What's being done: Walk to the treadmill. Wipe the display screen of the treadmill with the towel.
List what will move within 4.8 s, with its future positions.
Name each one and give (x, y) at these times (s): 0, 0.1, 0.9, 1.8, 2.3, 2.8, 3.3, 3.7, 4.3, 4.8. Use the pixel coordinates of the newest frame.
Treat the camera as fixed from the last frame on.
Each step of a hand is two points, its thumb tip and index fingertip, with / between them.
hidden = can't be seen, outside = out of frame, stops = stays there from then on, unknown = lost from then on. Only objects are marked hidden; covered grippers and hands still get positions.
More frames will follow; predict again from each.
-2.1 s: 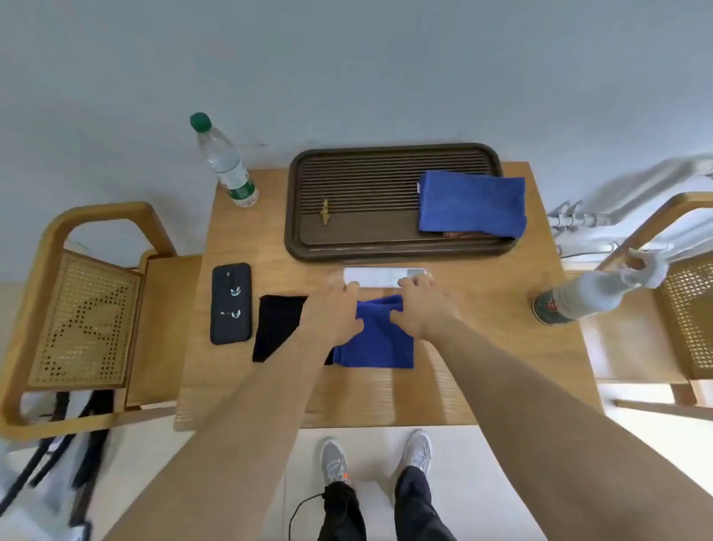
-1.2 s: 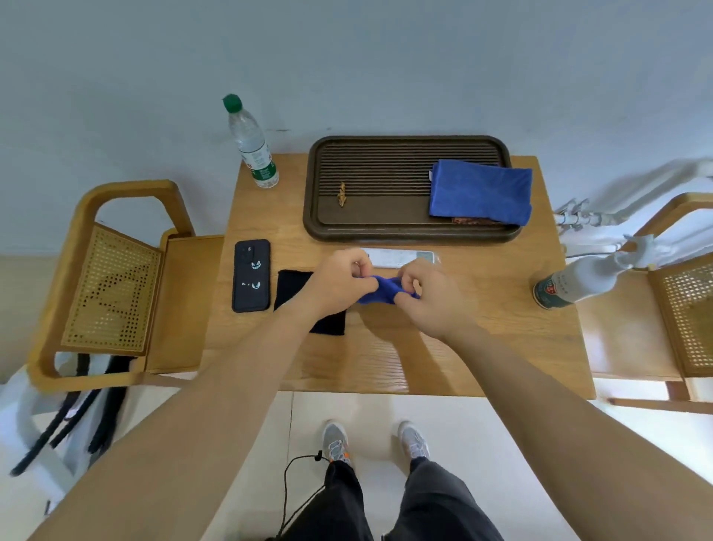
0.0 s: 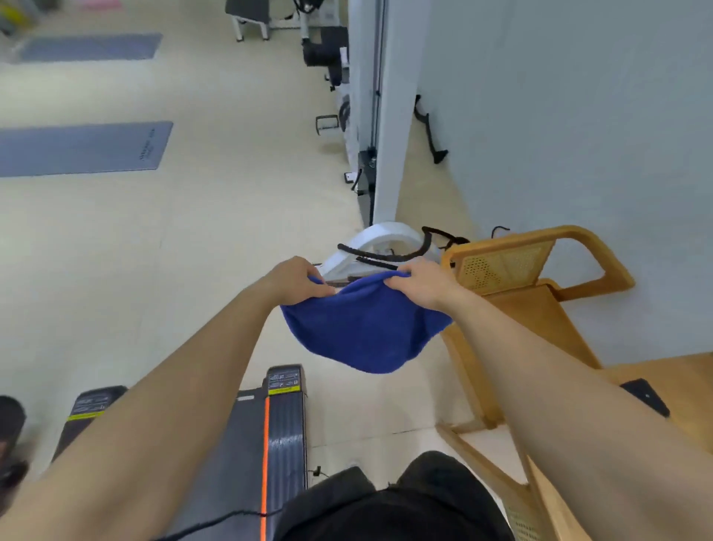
small blue towel: (365, 323) (340, 305) (129, 237) outside hidden hidden hidden hidden hidden hidden
left hand: (333, 292)/(316, 300) (298, 288)/(283, 297) (90, 270)/(80, 281) outside unknown
right hand: (390, 278)/(408, 290) (352, 262)/(365, 273) (120, 209)/(134, 204) outside unknown

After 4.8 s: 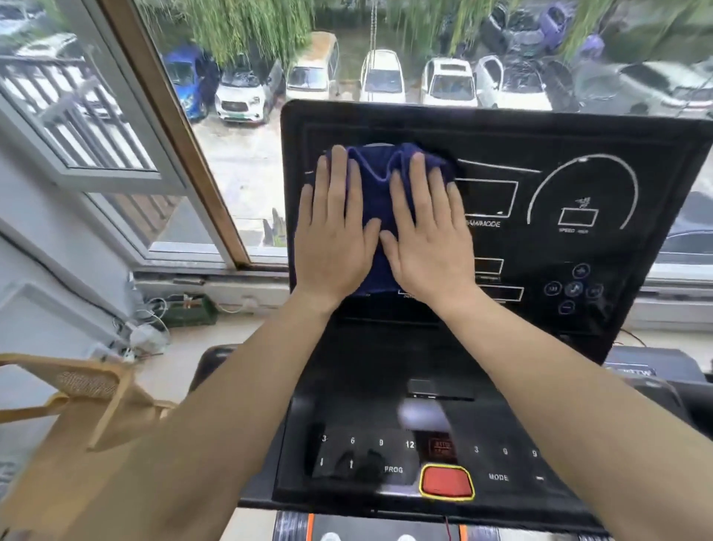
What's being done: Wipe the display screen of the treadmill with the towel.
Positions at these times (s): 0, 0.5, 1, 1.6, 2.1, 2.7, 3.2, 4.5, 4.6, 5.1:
small blue towel: (379, 214) (362, 166) (366, 193) (429, 189) (489, 286) (555, 297) (590, 230) (602, 189) (600, 222) (404, 239)
left hand: (370, 220)/(345, 167) (355, 166)/(325, 107) (361, 195)/(331, 140) (429, 190)/(404, 138) (479, 286)/(492, 237) (550, 298)/(574, 250) (584, 239)/(600, 182) (598, 194)/(605, 130) (596, 228)/(610, 170) (399, 248)/(392, 197)
right hand: (388, 228)/(402, 172) (378, 173)/(390, 114) (379, 202)/(386, 147) (441, 201)/(446, 152) (484, 304)/(504, 267) (546, 309)/(572, 276) (581, 240)/(619, 200) (602, 203)/(652, 153) (599, 233)/(643, 188) (408, 250)/(422, 203)

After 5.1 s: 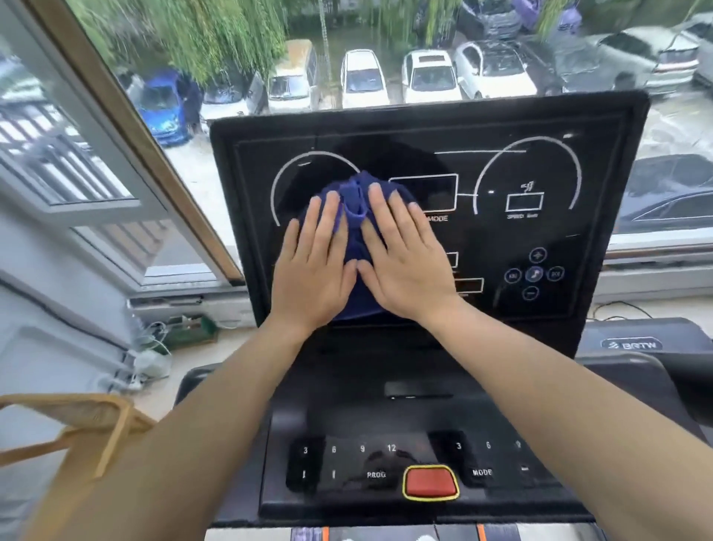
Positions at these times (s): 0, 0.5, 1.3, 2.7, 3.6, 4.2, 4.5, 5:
small blue towel: (354, 243) (314, 303) (537, 305) (445, 366) (393, 343) (326, 431) (315, 499) (316, 498)
left hand: (352, 252)/(335, 203) (319, 311)/(294, 270) (519, 336)/(530, 289) (425, 342)/(422, 348) (380, 340)/(365, 318) (311, 408)/(311, 408) (300, 449)/(294, 467) (299, 480)/(297, 484)
right hand: (360, 254)/(367, 205) (323, 316)/(319, 268) (534, 316)/(551, 274) (470, 335)/(466, 343) (410, 329)/(409, 319) (333, 411)/(335, 399) (323, 469)/(339, 469) (325, 477)/(342, 482)

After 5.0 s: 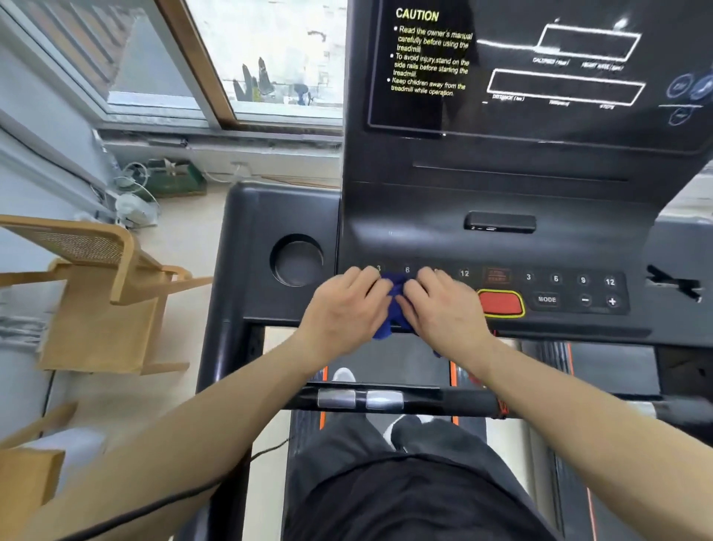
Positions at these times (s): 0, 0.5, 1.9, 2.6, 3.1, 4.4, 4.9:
small blue towel: (394, 307) (391, 243) (404, 277) (452, 276) (383, 274) (607, 290) (495, 281)
left hand: (379, 290)/(375, 294) (376, 245)/(367, 235) (402, 289)/(389, 249) (456, 286)/(442, 242) (384, 279)/(363, 240) (600, 306)/(610, 265) (493, 294)/(482, 249)
right hand: (402, 291)/(418, 296) (398, 233)/(406, 211) (414, 295)/(413, 253) (462, 294)/(462, 248) (380, 291)/(384, 237) (607, 311)/(613, 279) (501, 294)/(501, 247)

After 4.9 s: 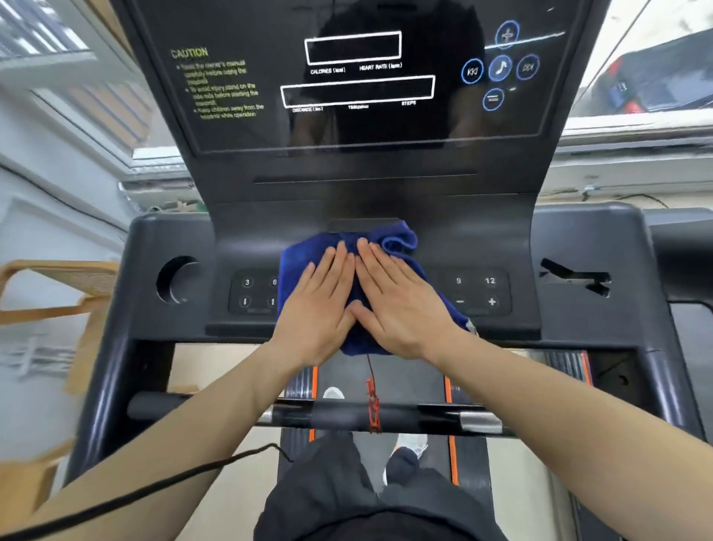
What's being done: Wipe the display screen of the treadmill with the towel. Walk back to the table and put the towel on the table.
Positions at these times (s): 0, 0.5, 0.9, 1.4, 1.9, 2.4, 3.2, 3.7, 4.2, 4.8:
small blue towel: (356, 288) (432, 247) (279, 256) (445, 288) (473, 284) (319, 304) (444, 321) (425, 355) (360, 494) outside
left hand: (353, 301)/(347, 257) (418, 257)/(419, 206) (272, 272)/(246, 234) (425, 294)/(428, 246) (471, 287)/(463, 240) (307, 318)/(299, 282) (414, 338)/(423, 328) (395, 372)/(417, 346) (315, 519)/(318, 531) outside
right hand: (356, 301)/(363, 254) (421, 261)/(440, 210) (271, 267)/(260, 219) (450, 295)/(445, 249) (473, 285)/(480, 244) (314, 319)/(319, 271) (440, 344)/(455, 314) (448, 356)/(463, 305) (392, 469)/(354, 462) outside

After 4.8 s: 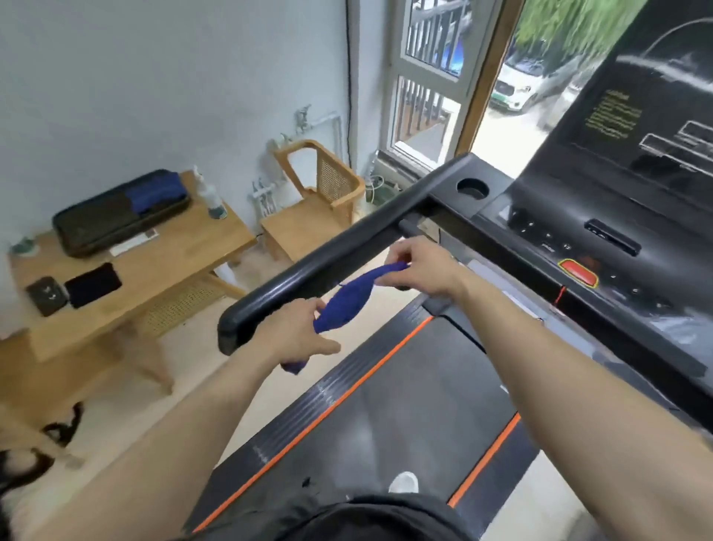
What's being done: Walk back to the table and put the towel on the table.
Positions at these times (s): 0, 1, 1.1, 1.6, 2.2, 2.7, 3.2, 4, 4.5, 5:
small blue towel: (345, 303) outside outside outside outside outside outside outside (28, 328) (92, 238)
left hand: (342, 343)/(328, 318) outside outside outside outside outside outside outside (44, 300)/(49, 300) (91, 247)/(94, 249)
right hand: (378, 284)/(394, 281) outside outside outside outside outside outside outside (34, 307)/(37, 300) (89, 220)/(84, 224)

